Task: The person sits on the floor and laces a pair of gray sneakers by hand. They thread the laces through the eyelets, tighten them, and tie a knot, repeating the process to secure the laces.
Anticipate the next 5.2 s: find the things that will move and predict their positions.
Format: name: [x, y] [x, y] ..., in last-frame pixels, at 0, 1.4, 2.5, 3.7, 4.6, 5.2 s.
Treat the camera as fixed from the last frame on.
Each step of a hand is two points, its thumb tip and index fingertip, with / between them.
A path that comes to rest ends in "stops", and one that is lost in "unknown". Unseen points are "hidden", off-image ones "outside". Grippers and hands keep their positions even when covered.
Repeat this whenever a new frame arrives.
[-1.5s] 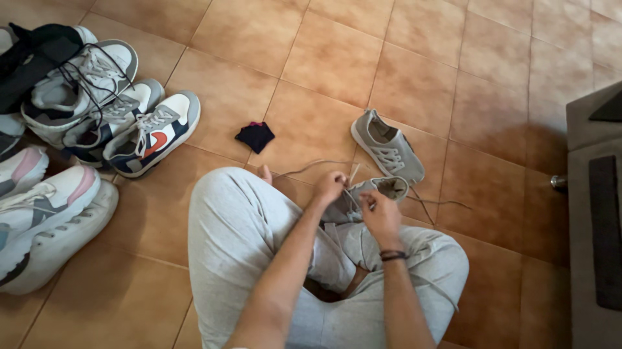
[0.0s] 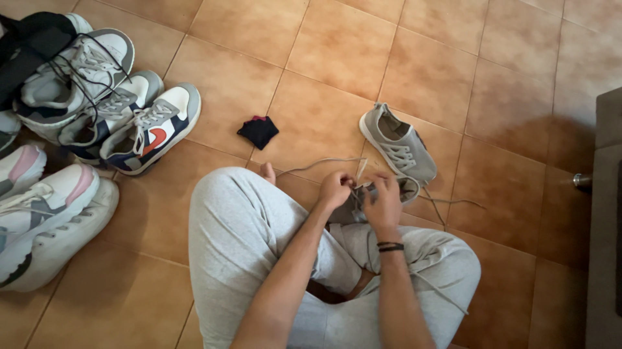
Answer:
gray shoelace: [356, 190] [360, 194] [360, 188] [361, 185] [347, 167] [340, 169]
left hand: [352, 181]/[354, 181] [358, 185]/[358, 183] [359, 180]/[356, 180] [358, 178]/[361, 169] [345, 154]/[340, 147] [329, 147]/[314, 150]
right hand: [366, 191]/[369, 179] [364, 198]/[366, 194] [368, 198]/[370, 188] stops

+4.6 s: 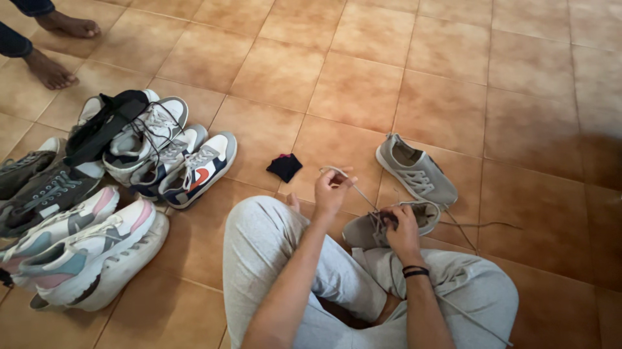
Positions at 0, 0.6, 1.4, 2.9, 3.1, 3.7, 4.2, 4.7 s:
gray sneaker: [391, 226] [389, 228] [373, 223] stops
gray shoelace: [358, 191] [349, 192] [347, 193] [346, 180] [336, 178] [332, 184] [345, 206] [369, 210]
left hand: [354, 179]/[350, 173] [337, 173]/[324, 177] [347, 182]/[338, 185] [336, 178]/[339, 168] [326, 175]/[326, 167] [326, 186]/[324, 169] [344, 185]/[348, 180] [369, 200]/[361, 189]
right hand: [387, 220]/[384, 210] [385, 222]/[384, 211] [354, 206]/[355, 201] [354, 188]/[353, 187] [347, 193]/[345, 190] [335, 198]/[334, 191] [387, 218]/[384, 208] [378, 231]/[378, 219]

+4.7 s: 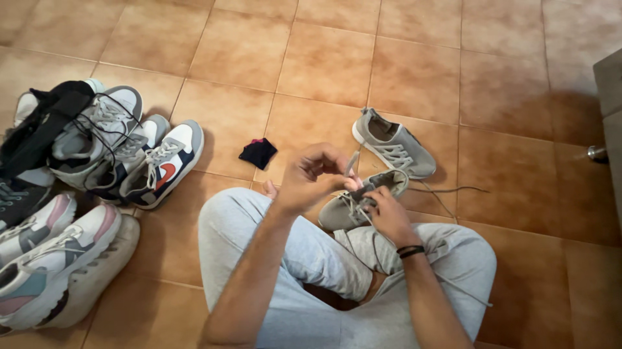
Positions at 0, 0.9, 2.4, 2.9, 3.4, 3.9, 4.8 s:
gray sneaker: [363, 202] [342, 180] stops
gray shoelace: [353, 192] [320, 186] [347, 187] [346, 188] [347, 186] [346, 185] [369, 187]
left hand: [352, 181]/[343, 170] [287, 177]/[292, 171] [341, 175]/[342, 173] [340, 174]/[341, 172] [342, 177]/[343, 174] stops
right hand: [366, 208]/[364, 195] [355, 191]/[347, 183] [357, 187]/[356, 176] [356, 187]/[354, 175] [355, 186]/[354, 173] [353, 182]/[354, 175] [405, 189]/[406, 182]

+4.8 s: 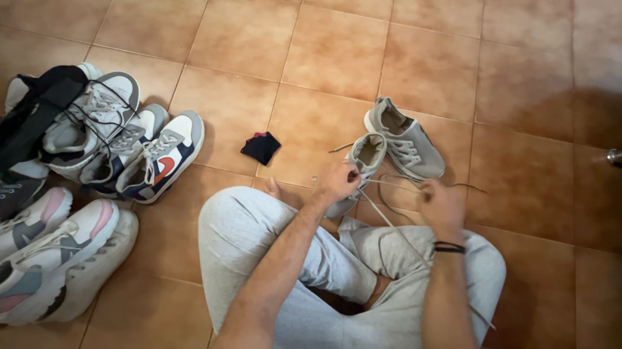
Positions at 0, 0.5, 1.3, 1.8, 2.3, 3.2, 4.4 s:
gray shoelace: [383, 187] [360, 188] [361, 188] [374, 192] [372, 192] [366, 188] [362, 188]
left hand: [360, 178]/[355, 175] [356, 176]/[354, 175] [342, 165]/[357, 158] [336, 164]/[345, 166] [341, 163]/[347, 164] [349, 169]/[353, 167] [337, 168]/[344, 168]
right hand: [420, 192]/[422, 184] [365, 187]/[366, 179] [371, 187]/[374, 183] [399, 187]/[404, 186] [395, 191]/[397, 180] [370, 178]/[371, 186] [359, 188]/[370, 176]

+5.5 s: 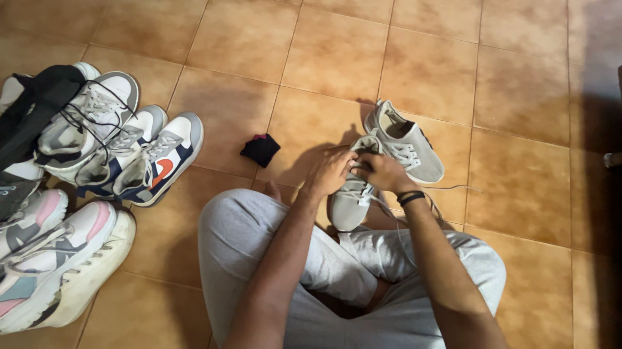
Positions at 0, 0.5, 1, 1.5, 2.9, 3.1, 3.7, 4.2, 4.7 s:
gray shoelace: [369, 198] [369, 198] [369, 198] [362, 190] [366, 188] [366, 187] [360, 187] [359, 187] [355, 189]
left hand: [350, 162]/[354, 155] [360, 162]/[348, 173] [353, 156]/[347, 161] [352, 159]/[346, 165] [347, 158]/[344, 150] [328, 174]/[326, 170] [338, 187]/[333, 181] [345, 182]/[338, 183] [336, 169]/[340, 157]
right hand: [358, 174]/[363, 165] [350, 195]/[349, 175] [371, 172]/[370, 162] [363, 185]/[365, 186] [369, 180]/[372, 180] [369, 180]/[374, 180] [367, 181]/[367, 181] [369, 186]/[372, 184] [358, 185]/[365, 164]

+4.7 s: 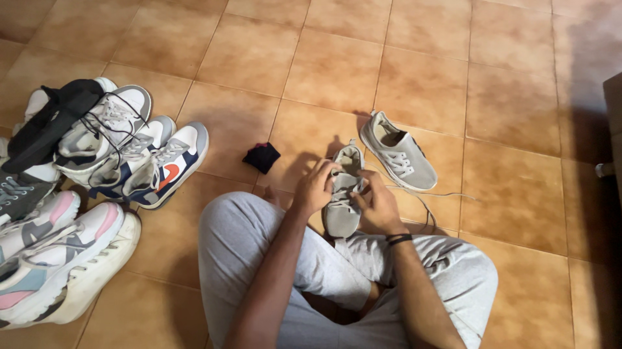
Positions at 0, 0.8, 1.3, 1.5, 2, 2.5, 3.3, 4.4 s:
gray shoelace: [350, 200] [357, 200] [363, 207] [367, 213] [374, 219] [384, 233] [408, 257] [340, 193]
left hand: [332, 180]/[336, 169] [325, 179]/[329, 175] [328, 192]/[328, 190] [328, 191]/[328, 189] [328, 190]/[329, 189] [328, 188]/[329, 186] [331, 189]/[338, 187] [327, 189]/[333, 183]
right hand: [353, 196]/[361, 176] [362, 203]/[366, 199] [370, 218]/[374, 224] [379, 228]/[375, 235] [392, 240]/[393, 234] [424, 275]/[417, 283] [500, 346]/[496, 342] [347, 190]/[345, 184]

